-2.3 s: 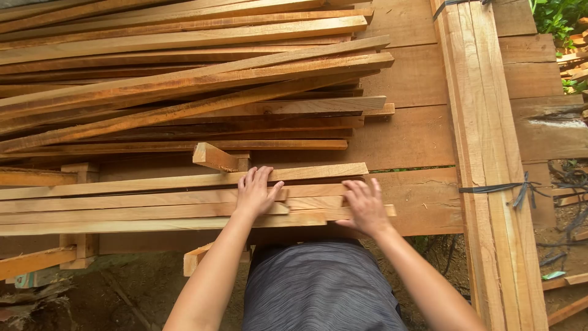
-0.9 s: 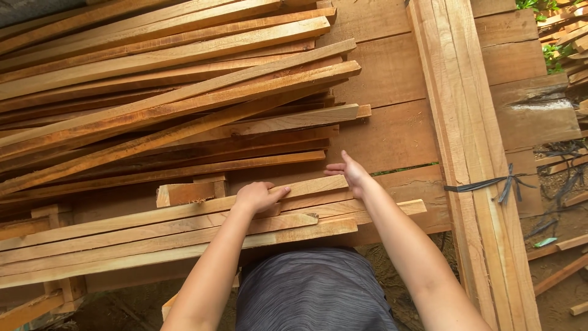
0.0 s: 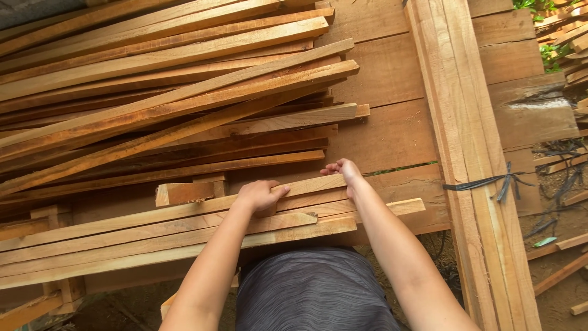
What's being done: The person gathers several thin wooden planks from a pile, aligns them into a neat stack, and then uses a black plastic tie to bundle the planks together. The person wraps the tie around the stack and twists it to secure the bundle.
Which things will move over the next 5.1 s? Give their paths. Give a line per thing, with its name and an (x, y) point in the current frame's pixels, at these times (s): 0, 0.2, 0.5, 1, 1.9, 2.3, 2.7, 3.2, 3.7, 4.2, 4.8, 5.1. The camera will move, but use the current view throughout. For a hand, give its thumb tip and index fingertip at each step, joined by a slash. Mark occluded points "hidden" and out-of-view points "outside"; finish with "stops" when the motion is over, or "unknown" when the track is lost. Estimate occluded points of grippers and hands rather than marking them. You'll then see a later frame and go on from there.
stack of thin pale wooden planks: (175, 232) (174, 232) (175, 225) (177, 226) (180, 225) (183, 223) (177, 225) (177, 228) (177, 224) (167, 229) (163, 223) (165, 221)
left hand: (288, 189)/(280, 186) (289, 190)/(280, 184) (289, 187)/(278, 179) (292, 186)/(282, 177) (300, 189)/(284, 168) (297, 189)/(283, 171) (297, 190)/(283, 173) (296, 189)/(285, 174) (297, 189)/(286, 173) (262, 174)/(262, 175) (257, 177)/(257, 176) (259, 176)/(258, 177)
right hand: (341, 161)/(327, 167) (348, 155)/(341, 162) (358, 161)/(347, 172) (351, 165)/(344, 167) (424, 163)/(403, 173) (394, 168)/(374, 175) (355, 177)/(346, 182) (361, 170)/(363, 175) (363, 161)/(357, 166) (316, 182)/(324, 165) (263, 231)/(256, 196) (286, 228)/(277, 192)

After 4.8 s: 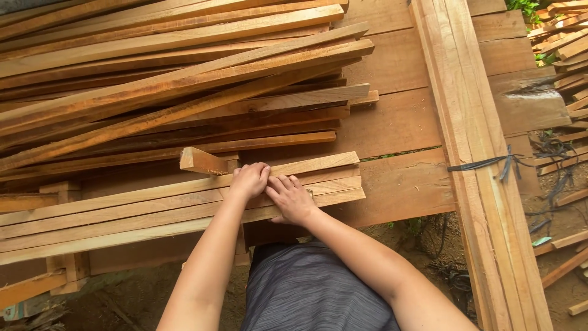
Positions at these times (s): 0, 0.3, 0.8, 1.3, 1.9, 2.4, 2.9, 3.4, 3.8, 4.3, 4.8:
left hand: (268, 168)/(266, 169) (269, 167)/(267, 169) (298, 195)/(279, 162) (303, 200)/(286, 168) (306, 200)/(288, 167) (307, 200)/(290, 168) (312, 213)/(295, 157) (314, 213)/(296, 157) (313, 212)/(297, 157) (314, 209)/(296, 157) (316, 206)/(296, 156)
right hand: (273, 221)/(267, 185) (295, 218)/(288, 182) (356, 211)/(350, 176) (360, 133)/(350, 145) (345, 142)/(328, 151) (379, 147)/(377, 142) (358, 142)/(350, 155) (351, 144)/(348, 155) (374, 157)/(359, 170) (356, 159)/(345, 169) (355, 157)/(353, 162)

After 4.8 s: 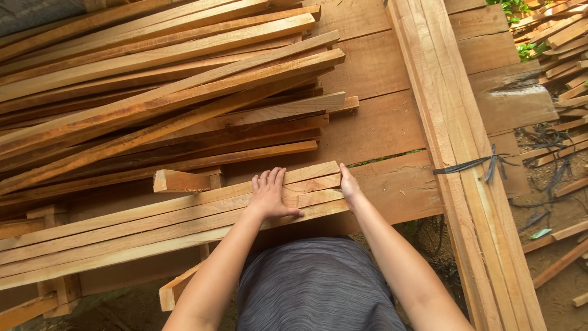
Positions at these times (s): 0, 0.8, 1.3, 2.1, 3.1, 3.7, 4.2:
stack of thin pale wooden planks: (169, 225) (173, 224) (172, 230) (110, 228) (83, 239) (77, 237) (91, 237)
left hand: (303, 216)/(281, 167) (301, 217)/(281, 169) (294, 205)/(277, 165) (137, 252)/(120, 215) (100, 263)/(82, 226) (93, 261)/(80, 231) (82, 251)/(105, 248)
right hand: (342, 164)/(342, 168) (335, 159)/(327, 158) (315, 167)/(322, 152) (194, 231)/(208, 191) (90, 270)/(90, 219) (87, 256)/(86, 217) (68, 239)/(105, 212)

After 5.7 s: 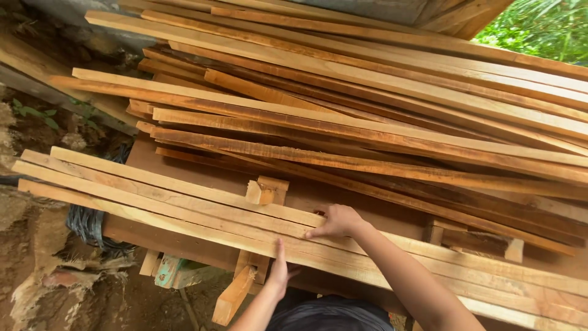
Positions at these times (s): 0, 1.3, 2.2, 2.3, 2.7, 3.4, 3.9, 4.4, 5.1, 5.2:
stack of thin pale wooden planks: (289, 235) (291, 236) (215, 224) (213, 221) (212, 217) (198, 221) (203, 224) (207, 224) (319, 247) (322, 249)
left hand: (275, 240)/(284, 242) (278, 253)/(289, 252) (170, 233)/(193, 217) (167, 233)/(188, 215) (180, 224)/(197, 213) (153, 222)/(173, 207) (162, 226)/(179, 219) (165, 212)/(134, 227) (351, 278)/(345, 226) (348, 279)/(344, 225)
right hand: (307, 240)/(317, 214) (320, 274)/(341, 237) (182, 188)/(213, 192) (182, 185)/(212, 188) (182, 184)/(204, 192) (161, 188)/(184, 190) (171, 208)/(199, 195) (175, 209)/(182, 188) (366, 247)/(382, 237) (363, 244)/(380, 237)

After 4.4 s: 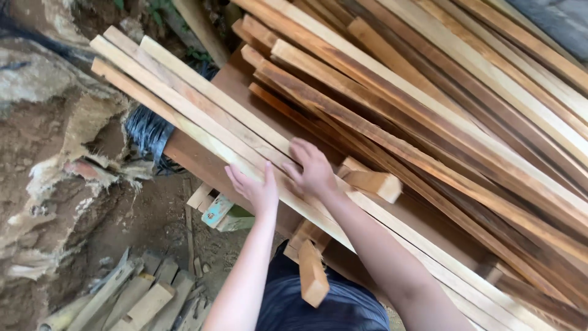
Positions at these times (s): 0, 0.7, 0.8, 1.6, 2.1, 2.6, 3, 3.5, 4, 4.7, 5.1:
stack of thin pale wooden planks: (308, 195) (411, 262) (413, 264) (413, 264) (407, 259) (408, 262) (413, 265) (415, 264) (413, 260) stops
left hand: (264, 164)/(225, 167) (437, 307)/(448, 252) (432, 305)/(446, 251) (404, 298)/(446, 260) (406, 300)/(448, 263) (408, 303)/(450, 265) (408, 303)/(452, 265) stops
right hand: (282, 167)/(292, 145) (464, 283)/(476, 276) (464, 279)/(471, 274) (469, 316)/(462, 320) outside/(456, 308) outside/(473, 310) outside/(471, 308) (462, 323)/(459, 297) (466, 326)/(460, 296) (465, 320)/(457, 291) (460, 320)/(452, 288)

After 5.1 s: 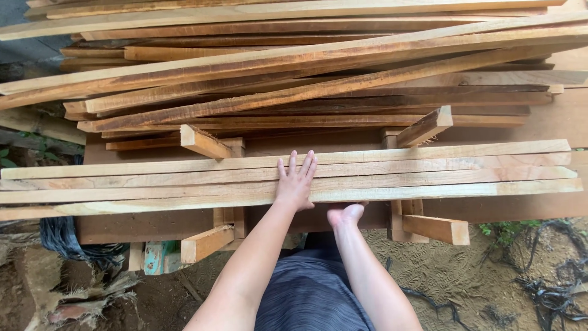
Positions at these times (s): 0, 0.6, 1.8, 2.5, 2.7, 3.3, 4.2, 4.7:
stack of thin pale wooden planks: (296, 180) (294, 180) (299, 179) (297, 195) (295, 195) (290, 195) (281, 189) (283, 193)
left hand: (311, 209)/(315, 156) (291, 223)/(288, 220) (308, 170)/(292, 169) (302, 190)/(291, 181) (301, 191)/(292, 182) (305, 190)/(290, 169) (307, 184)/(290, 163) (306, 185)/(290, 167)
right hand: (371, 194)/(354, 177) (351, 210)/(343, 204) (298, 173)/(315, 167) (298, 191)/(312, 182) (298, 192)/(312, 178) (292, 169)/(310, 173) (293, 166)/(308, 176) (295, 171)/(304, 178)

